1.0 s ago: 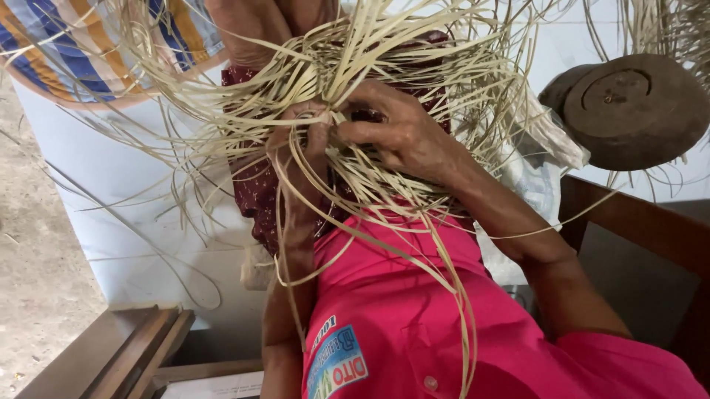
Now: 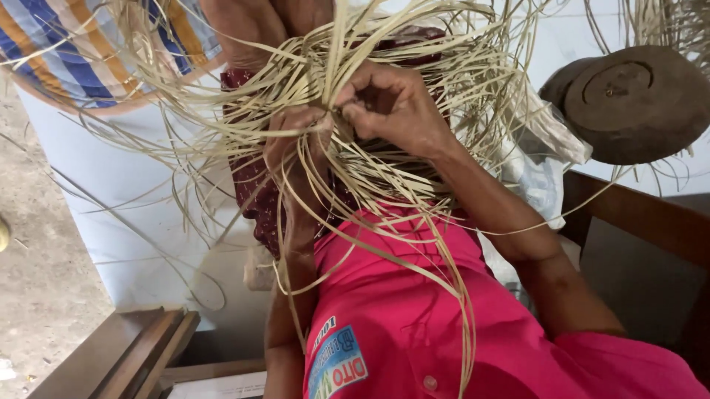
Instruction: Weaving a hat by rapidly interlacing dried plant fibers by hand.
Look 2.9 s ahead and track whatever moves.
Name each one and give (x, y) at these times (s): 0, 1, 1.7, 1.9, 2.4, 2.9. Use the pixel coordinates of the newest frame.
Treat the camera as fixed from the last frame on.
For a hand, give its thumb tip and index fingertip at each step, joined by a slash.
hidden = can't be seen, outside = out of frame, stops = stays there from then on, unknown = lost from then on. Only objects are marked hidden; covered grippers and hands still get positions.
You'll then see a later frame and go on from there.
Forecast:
partly woven straw hat: (333, 109) (326, 113) (326, 105) (319, 101) (326, 104) (333, 115)
left hand: (330, 122)/(325, 118) (181, 87)/(184, 96) (308, 130)/(310, 134) (288, 103)/(298, 115) (321, 104)/(299, 91) (332, 113)/(327, 96)
right hand: (347, 120)/(344, 106) (383, 189)/(373, 193) (399, 184)/(344, 195) (410, 205)/(394, 217) (513, 150)/(500, 143) (327, 107)/(335, 102)

